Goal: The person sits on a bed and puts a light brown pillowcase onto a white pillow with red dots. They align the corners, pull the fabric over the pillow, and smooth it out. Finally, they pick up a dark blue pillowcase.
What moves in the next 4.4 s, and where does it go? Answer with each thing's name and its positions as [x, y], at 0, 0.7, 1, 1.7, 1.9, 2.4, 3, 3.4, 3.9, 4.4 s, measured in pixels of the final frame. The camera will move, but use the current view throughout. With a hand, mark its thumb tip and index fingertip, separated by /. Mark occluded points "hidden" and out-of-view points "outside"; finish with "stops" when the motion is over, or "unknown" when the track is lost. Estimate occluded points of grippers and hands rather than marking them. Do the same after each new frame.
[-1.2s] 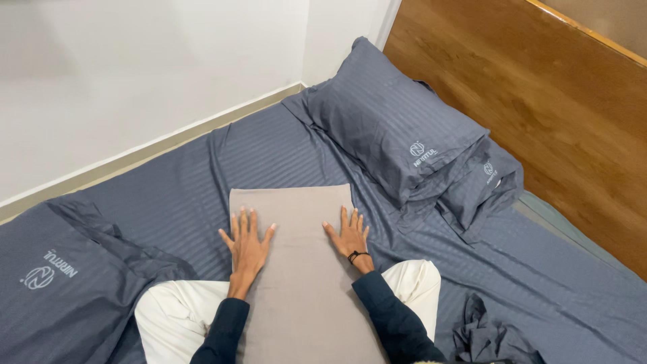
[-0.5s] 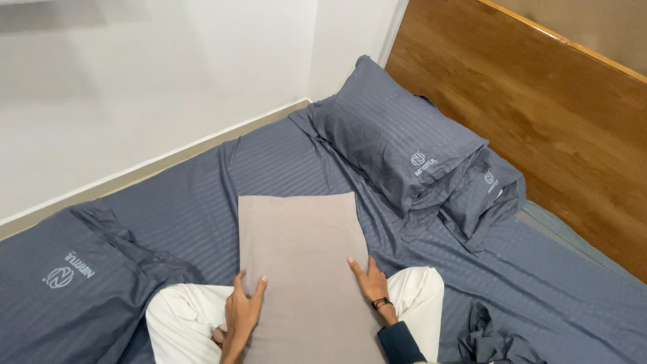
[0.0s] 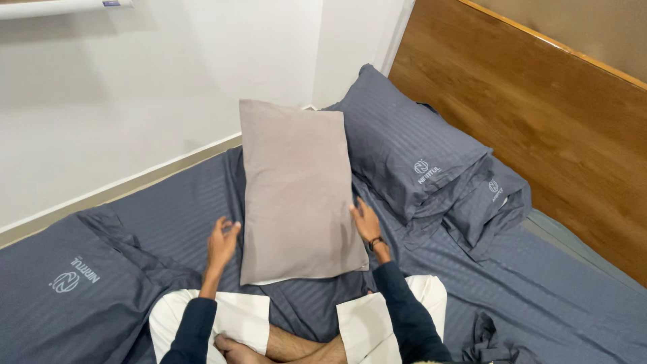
pillow in light brown pillowcase: [298, 194] [285, 191] [284, 201] [296, 214] [307, 258] [316, 273] [318, 296] [318, 289] [309, 292] [315, 290]
left hand: [239, 223]/[225, 214] [238, 253]/[234, 258] [237, 268]/[230, 274] [227, 276]/[231, 266] [231, 346]/[236, 326] [252, 305]/[251, 295] [309, 217]/[303, 193] [314, 241]/[298, 219] [272, 244]/[249, 221] [311, 265]/[305, 237]
right hand: [348, 207]/[357, 198] [353, 216]/[352, 212] [353, 247]/[350, 242] [376, 254]/[377, 262] [382, 322]/[383, 316] [399, 325]/[413, 327] [328, 216]/[330, 196] [326, 238]/[335, 216] [329, 240]/[346, 219] [334, 261]/[345, 238]

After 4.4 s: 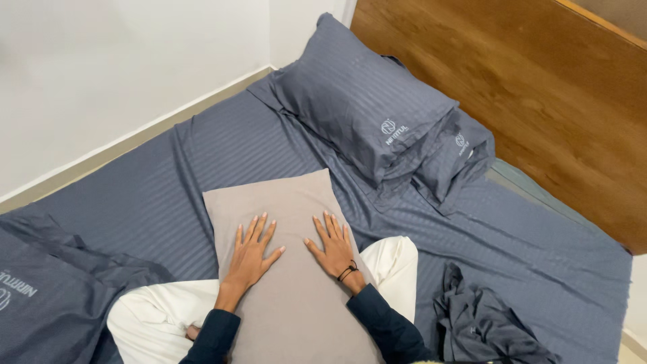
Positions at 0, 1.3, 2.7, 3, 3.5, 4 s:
dark blue pillowcase: [483, 322] [443, 159] [287, 236] [296, 226] [305, 237] [266, 192]
left hand: [283, 250]/[274, 222] [381, 190]/[380, 159] [298, 201]/[266, 170] [287, 208]/[261, 189] [294, 188]/[292, 183] [171, 179]/[174, 160]
right hand: [307, 243]/[316, 218] [439, 134]/[437, 119] [285, 165]/[279, 150] [326, 195]/[330, 198] [300, 201]/[290, 177] [401, 123]/[390, 118]

